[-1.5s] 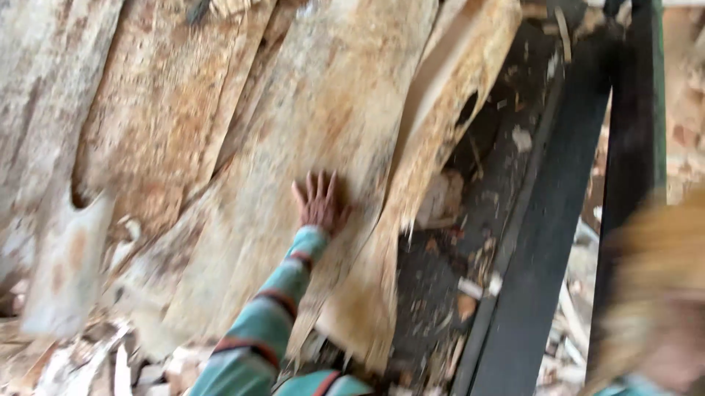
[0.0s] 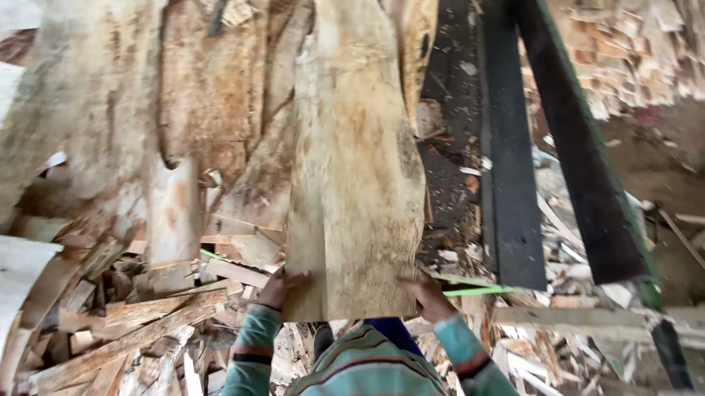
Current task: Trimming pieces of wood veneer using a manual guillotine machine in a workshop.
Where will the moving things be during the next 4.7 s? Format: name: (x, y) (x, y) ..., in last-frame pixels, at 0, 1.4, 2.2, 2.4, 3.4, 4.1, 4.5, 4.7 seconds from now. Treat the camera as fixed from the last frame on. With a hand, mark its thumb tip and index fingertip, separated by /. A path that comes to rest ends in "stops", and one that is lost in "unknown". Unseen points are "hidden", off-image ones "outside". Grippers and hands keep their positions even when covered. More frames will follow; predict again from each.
long wide veneer sheet: (358, 154) (489, 164) (485, 155) (487, 151) (480, 151) (490, 152) (476, 165) (457, 177)
green guillotine blade arm with black handle: (578, 165) (613, 175) (633, 174) (633, 175) (568, 187) (613, 172) (631, 165) (634, 167)
left hand: (301, 273)/(302, 265) (417, 281)/(415, 264) (432, 257)/(430, 247) (437, 256)/(433, 248) (436, 250)/(434, 239) (441, 259)/(437, 250) (413, 285)/(409, 269) (405, 294)/(401, 274)
right hand: (399, 279)/(393, 264) (611, 344)/(605, 322) (633, 342)/(632, 323) (637, 339)/(637, 323) (564, 323)/(560, 317) (614, 330)/(620, 314) (639, 330)/(639, 322) (642, 332)/(637, 321)

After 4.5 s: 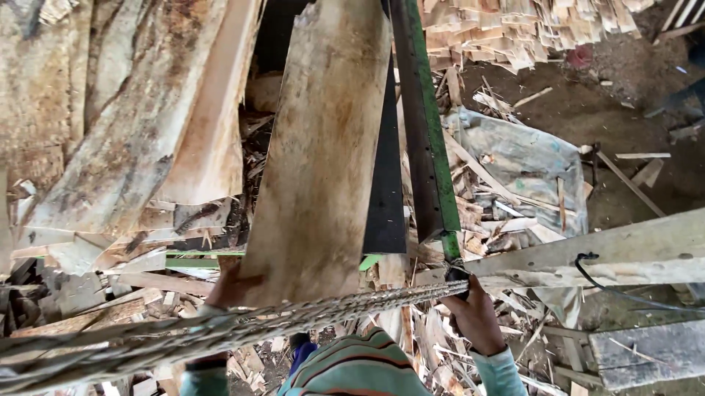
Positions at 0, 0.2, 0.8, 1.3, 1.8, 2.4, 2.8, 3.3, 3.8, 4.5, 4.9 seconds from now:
long wide veneer sheet: (323, 143) (300, 159) (298, 163) (311, 169) (306, 172) (324, 164) (329, 160) (337, 153) (321, 175) (304, 212) (306, 221)
green guillotine blade arm with black handle: (422, 126) (420, 130) (419, 133) (421, 138) (406, 145) (408, 143) (409, 136) (424, 140) (427, 155) (392, 161) (392, 161)
left hand: (264, 276)/(265, 260) (251, 287)/(250, 267) (220, 329)/(212, 294) (329, 313)/(335, 280) (349, 321)/(352, 292) (270, 312)/(276, 293) (281, 300)/(289, 286) (286, 294)/(288, 288) (279, 313)/(281, 299) (245, 363)/(256, 347) (261, 346)/(265, 339)
right hand: (445, 293)/(451, 284) (443, 295)/(447, 283) (441, 294)/(451, 276) (439, 296)/(446, 280) (443, 301)/(446, 283) (443, 295)/(449, 275) (449, 293)/(455, 272) (443, 278)/(449, 266) (437, 266)/(439, 260) (369, 332)/(367, 317) (348, 346)/(351, 331)

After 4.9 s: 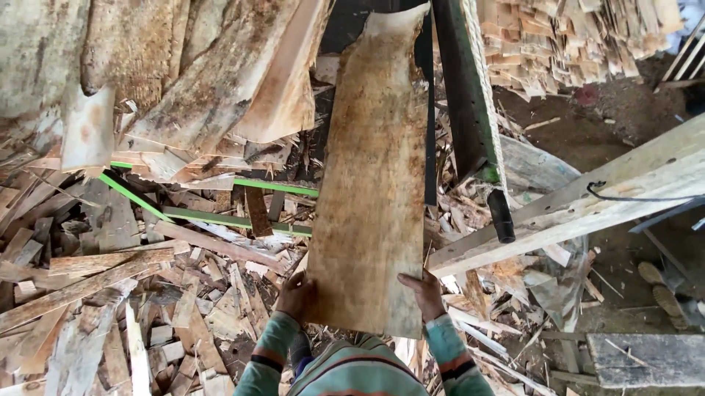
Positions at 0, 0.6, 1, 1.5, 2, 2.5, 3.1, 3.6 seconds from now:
long wide veneer sheet: (374, 171) (349, 171) (357, 176) (383, 179) (382, 181) (385, 185) (358, 181) (356, 181)
left hand: (314, 281)/(315, 279) (347, 274)/(368, 268) (277, 298)/(311, 292) (307, 269)/(311, 264) (319, 279)/(321, 261) (323, 286)/(325, 275) (298, 291)/(300, 282) (303, 288)/(305, 282)
right hand: (402, 277)/(403, 268) (302, 278)/(304, 241) (365, 272)/(372, 262) (393, 287)/(398, 275) (395, 290)/(398, 280) (395, 293)/(395, 295) (382, 290)/(383, 286) (385, 288)/(385, 283)

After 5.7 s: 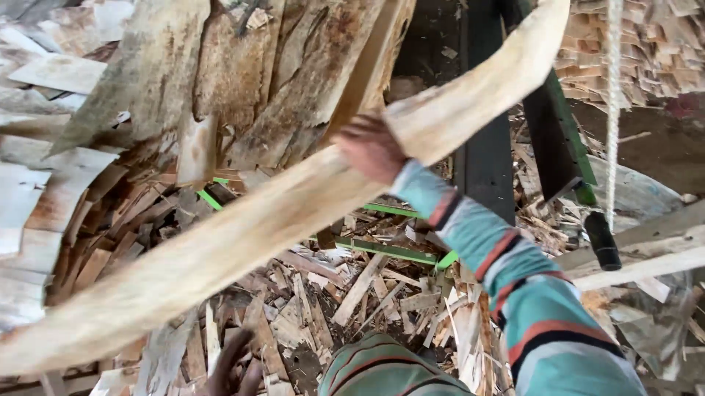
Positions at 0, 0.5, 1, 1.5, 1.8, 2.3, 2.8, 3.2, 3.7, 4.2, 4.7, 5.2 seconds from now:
long wide veneer sheet: (297, 204) (200, 186) (369, 145) (461, 152) (462, 154) (476, 130) (468, 131) (462, 129) (474, 120) (472, 110) (470, 117) (480, 112)
green guillotine blade arm with black handle: (551, 121) (551, 121) (551, 121) (551, 121) (551, 121) (585, 83) (582, 79) (567, 86) (565, 93) (566, 93) (567, 102) (593, 89)
left hand: (251, 377)/(241, 344) (298, 251)/(291, 246) (334, 254)/(326, 243) (397, 244)/(388, 239) (431, 281)/(427, 275) (458, 257)/(455, 258) (442, 240)/(441, 236) (451, 237)/(446, 235) (460, 221)/(453, 222) (467, 206)/(455, 208) (461, 199)/(444, 197) (471, 192)/(442, 194)
right hand: (340, 139)/(342, 142) (187, 101)/(204, 91) (438, 107)/(442, 110) (477, 284)/(505, 271) (495, 291)/(503, 285) (620, 214)/(600, 210) (587, 207)/(588, 196) (573, 215)/(577, 205) (560, 220)/(564, 213) (569, 226)/(574, 215) (570, 230)/(578, 222) (599, 212)/(601, 210)

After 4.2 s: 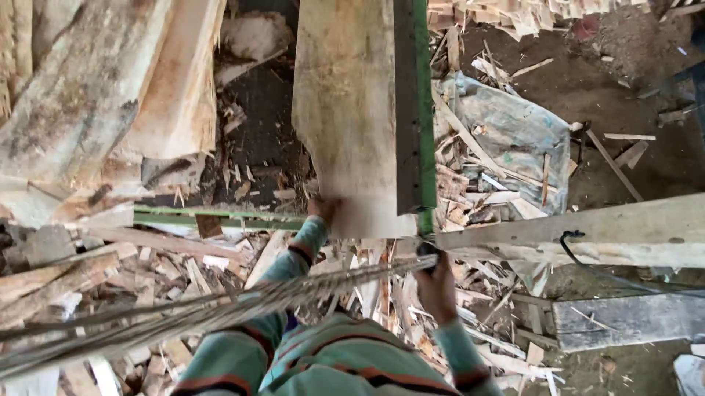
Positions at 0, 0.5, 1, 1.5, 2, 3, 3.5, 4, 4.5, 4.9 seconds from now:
long wide veneer sheet: (345, 72) (345, 80) (353, 77) (347, 71) (345, 90) (312, 174) (315, 174) (313, 185) (311, 197) (310, 207)
green guillotine blade arm with black handle: (413, 105) (415, 114) (436, 110) (415, 104) (436, 111) (433, 139) stops
narrow veneer strip: hidden hidden hidden hidden (408, 140) (391, 159) (388, 163) (379, 164) (385, 173) (365, 219)
left hand: (342, 198)/(332, 198) (338, 188)/(322, 182) (344, 184)/(315, 184) (341, 183)/(324, 184) (297, 206)/(313, 202) (272, 338)/(273, 338) (266, 350)/(268, 344) unknown
right hand: (416, 263)/(425, 246) (419, 265)/(431, 249) (444, 254)/(449, 247) (412, 256)/(419, 242) (434, 263)/(445, 252) (368, 188)/(375, 200) (366, 200)/(370, 206) (366, 169)/(366, 178) (376, 183)/(376, 190) (386, 215)/(385, 214)

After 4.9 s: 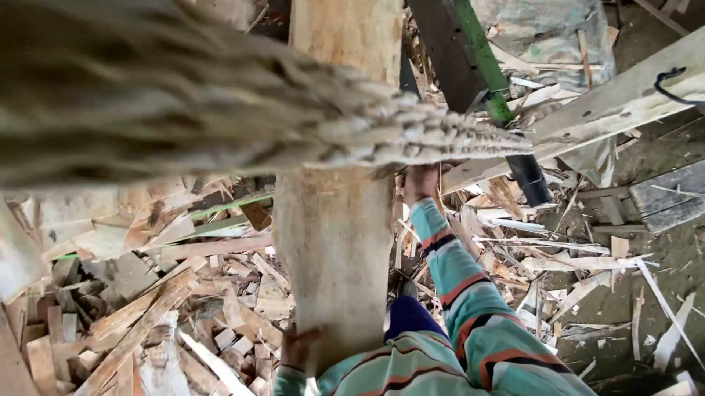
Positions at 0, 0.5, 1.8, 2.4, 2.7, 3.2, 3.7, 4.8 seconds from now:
long wide veneer sheet: (339, 176) (300, 194) (328, 121) (317, 135) (315, 149) (309, 149) (332, 122) (343, 31)
green guillotine blade arm with black handle: (457, 49) (457, 49) (457, 49) (457, 49) (457, 49) (457, 49) (457, 49) outside
narrow veneer strip: (397, 167) (428, 160) hidden hidden hidden hidden hidden hidden
left hand: (316, 333)/(319, 327) outside/(252, 388) (344, 273)/(332, 262) (335, 285)/(321, 273) (333, 296)/(321, 286) (339, 294)/(335, 280) (300, 287)/(315, 258) (362, 203)/(354, 182)
right hand: (415, 154)/(415, 154) (444, 158)/(438, 160) (402, 309)/(402, 273) (392, 294)/(394, 264) (401, 313)/(389, 304) (392, 319)/(377, 280) (320, 339)/(315, 299) (492, 164)/(491, 126)

